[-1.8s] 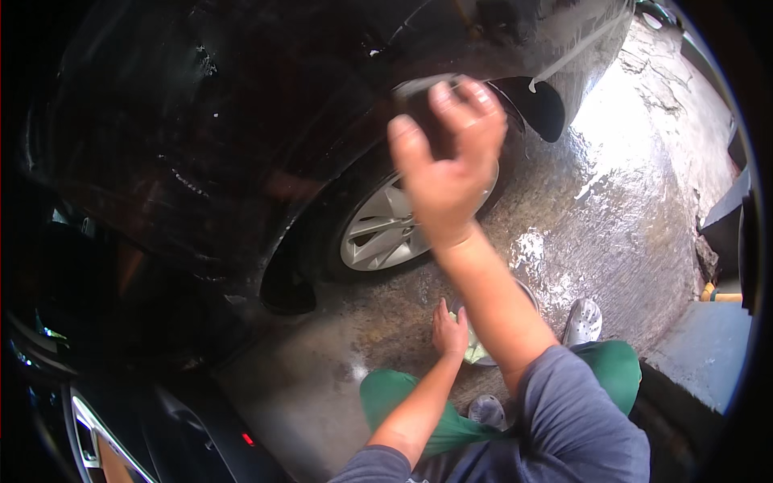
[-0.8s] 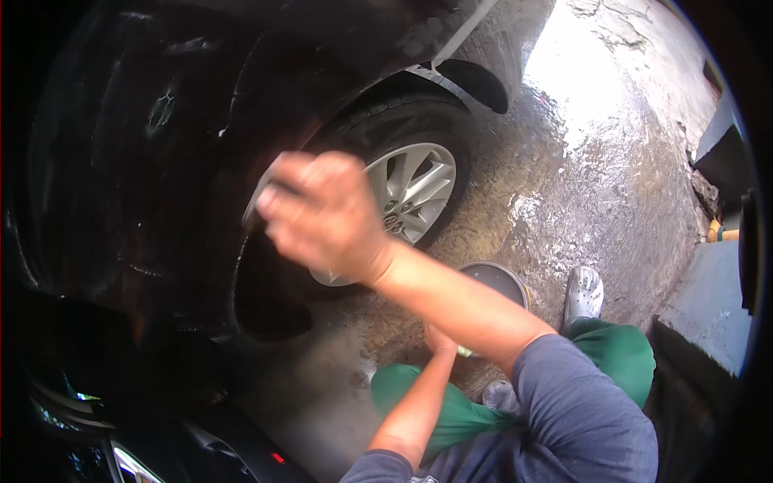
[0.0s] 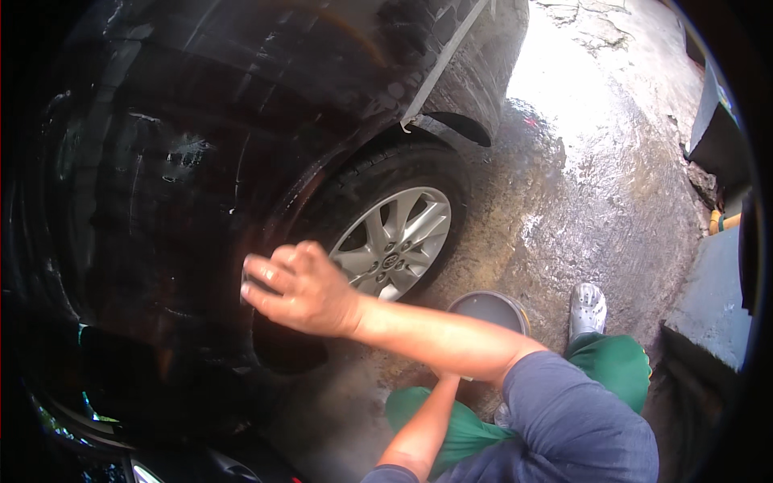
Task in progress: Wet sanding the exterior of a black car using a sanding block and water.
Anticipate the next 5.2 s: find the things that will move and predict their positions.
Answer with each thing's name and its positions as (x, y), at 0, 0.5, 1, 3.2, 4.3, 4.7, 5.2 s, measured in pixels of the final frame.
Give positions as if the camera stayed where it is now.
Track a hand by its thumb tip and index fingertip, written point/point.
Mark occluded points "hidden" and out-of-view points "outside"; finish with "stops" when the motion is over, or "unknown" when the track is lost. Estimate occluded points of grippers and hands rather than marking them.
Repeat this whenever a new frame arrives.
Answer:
sanding block wrapped in dark sandpaper: (251, 285) (265, 199) (295, 178) (189, 338) (242, 230) (226, 267) (241, 296)
left hand: (455, 340)/(439, 336) (443, 334)/(424, 331) (451, 331)/(433, 328) (433, 348)/(439, 337) (456, 334)/(441, 331) (452, 335)/(437, 331) (468, 330)/(459, 326)
right hand: (264, 295)/(253, 287) (275, 225)/(264, 205) (286, 192)/(287, 158) (201, 352)/(190, 352) (250, 245)/(239, 229) (241, 266)/(226, 257) (264, 303)/(247, 286)

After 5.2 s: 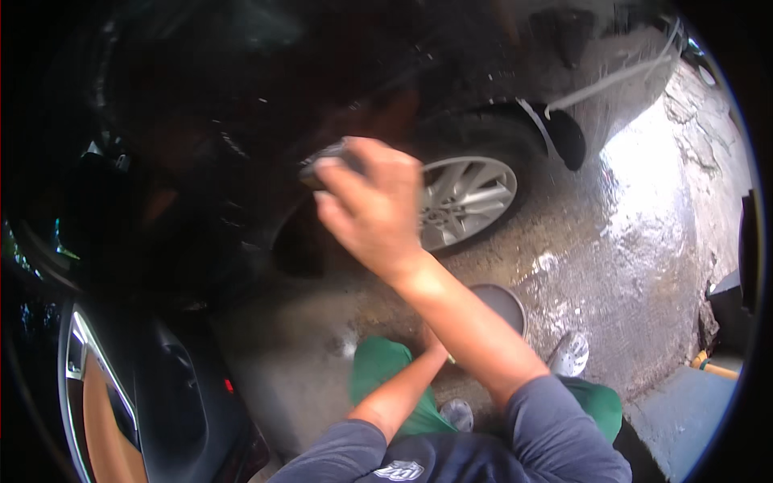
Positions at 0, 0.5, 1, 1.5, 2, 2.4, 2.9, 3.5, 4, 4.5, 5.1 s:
sanding block wrapped in dark sandpaper: (329, 165) (614, 204) (587, 200) (596, 204) (562, 200) (520, 216) (486, 260) (466, 303) (463, 302) (471, 299) (497, 309)
left hand: (470, 319)/(462, 311) (497, 319)/(501, 326) (267, 34)/outside (583, 55)/(601, 0) (430, 128)/(462, 56) (359, 167)/(371, 97) (307, 201)/(301, 144) (480, 91)/(503, 19) (382, 129)/(392, 50) (312, 187)/(299, 121) (316, 234)/(300, 195)
right hand: (346, 186)/(348, 158) (643, 184)/(660, 185) (609, 177)/(625, 171) (622, 180)/(635, 174) (585, 175)/(596, 170) (539, 199)/(545, 201) (481, 242)/(480, 238) (464, 308)/(469, 305) (464, 306)/(471, 303) (467, 306)/(474, 303) (483, 317)/(495, 308)

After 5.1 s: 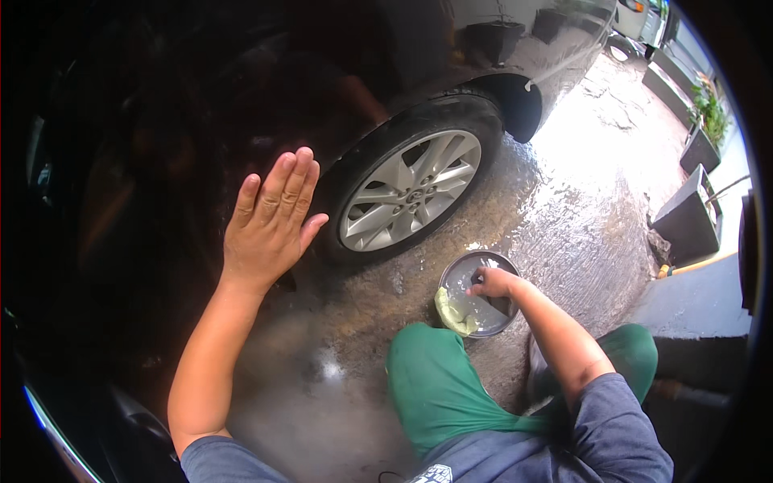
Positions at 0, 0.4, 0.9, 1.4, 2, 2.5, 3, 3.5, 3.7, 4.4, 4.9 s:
sanding block wrapped in dark sandpaper: (478, 279) (481, 274) (469, 282) (474, 281) (484, 289) (467, 256) (454, 254) (448, 257) (450, 260) (433, 263) (434, 268)
left hand: (320, 215)/(313, 160) (337, 224)/(315, 175) (447, 131)/(432, 73) (313, 232)/(272, 224) (470, 304)/(467, 303) (448, 288)/(449, 282) (442, 268)/(435, 270) (436, 270)/(429, 272) (437, 271)/(430, 272) (421, 276)/(414, 273) (433, 276)/(424, 271)
right hand: (469, 289)/(475, 279) (483, 280)/(487, 274) (476, 279)/(475, 279) (471, 279)/(470, 274) (471, 289)/(468, 279) (468, 246)/(454, 247) (464, 242)/(449, 240) (461, 247)/(449, 243) (459, 251)/(452, 250) (451, 265)/(443, 259) (452, 267)/(441, 258)

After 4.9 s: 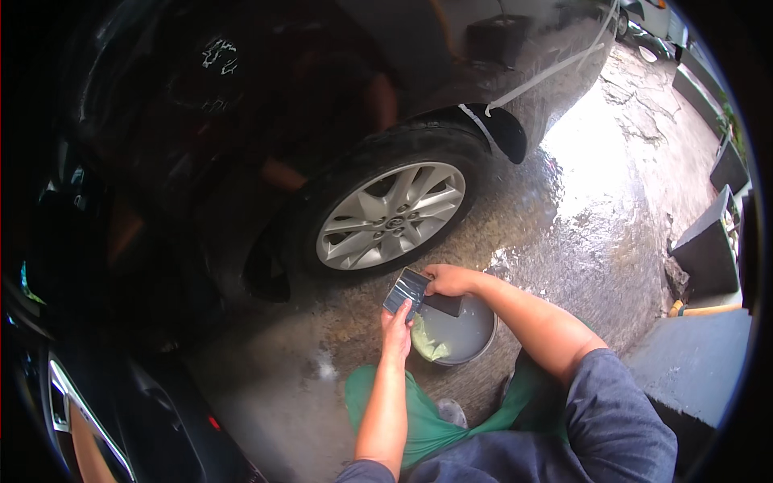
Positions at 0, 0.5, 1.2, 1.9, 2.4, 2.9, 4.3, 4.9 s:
sanding block wrapped in dark sandpaper: (409, 292) (405, 294) (410, 291) (418, 280) (432, 286) (436, 284) (433, 283) (422, 279)
left hand: (407, 300)/(401, 294) (401, 300)/(394, 295) (397, 304)/(384, 291) (400, 288)/(382, 257) (384, 88)/(353, 13) (244, 211)/(202, 159) (336, 171)/(321, 108) (385, 311)/(365, 283)
right hand: (425, 293)/(420, 282) (419, 294)/(417, 287) (419, 286)/(417, 281) (429, 285)/(422, 274) (429, 284)/(423, 274) (434, 283)/(428, 272) (434, 284)/(430, 270) (440, 270)/(420, 269)

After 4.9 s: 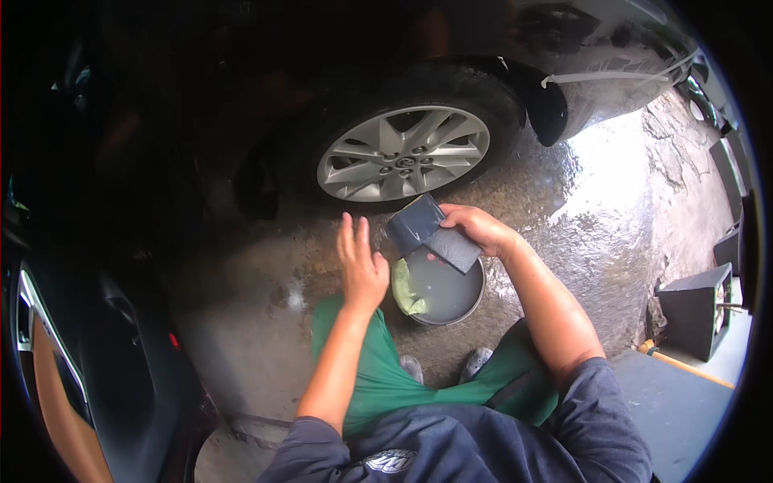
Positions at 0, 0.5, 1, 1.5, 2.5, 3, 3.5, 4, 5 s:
sanding block wrapped in dark sandpaper: (423, 228) (410, 246) (401, 241) (401, 242) (390, 230) (424, 250) (453, 267) (474, 7) outside
left hand: (375, 252)/(363, 216) (410, 266)/(403, 248) (387, 252)/(392, 245) (387, 254)/(390, 238) (385, 234)/(385, 229) (418, 249)/(404, 242) (427, 248)/(415, 241) (423, 248)/(415, 243) (427, 256)/(422, 252)
right hand: (444, 224)/(423, 217) (420, 265)/(412, 237) (409, 276)/(402, 241) (413, 262)/(408, 224) (401, 234)/(396, 212) (425, 288)/(424, 281) (445, 271)/(455, 271) (450, 15)/outside (413, 22)/(451, 3)

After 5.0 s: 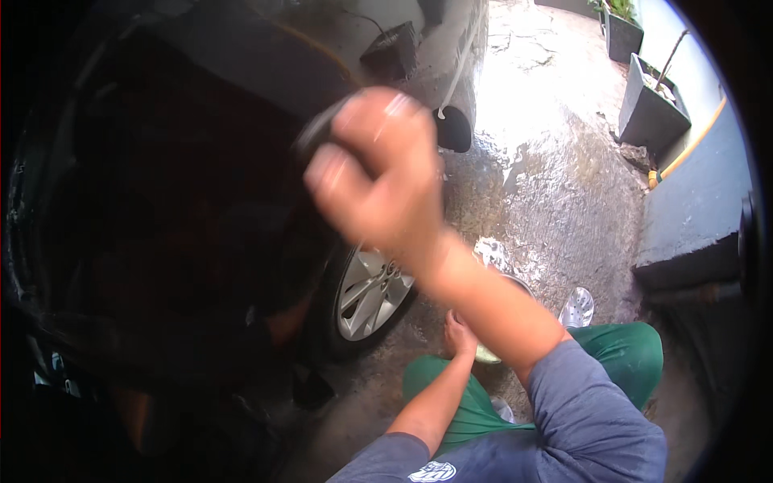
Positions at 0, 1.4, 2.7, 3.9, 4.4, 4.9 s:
sanding block wrapped in dark sandpaper: (332, 135) (312, 156) (276, 322) (404, 147) (447, 64) (307, 176)
right hand: (360, 162)/(377, 121) (341, 172)/(348, 142) (286, 328)/(275, 324) (361, 173)/(375, 131) (428, 80)/(444, 66) (335, 167)/(352, 118)

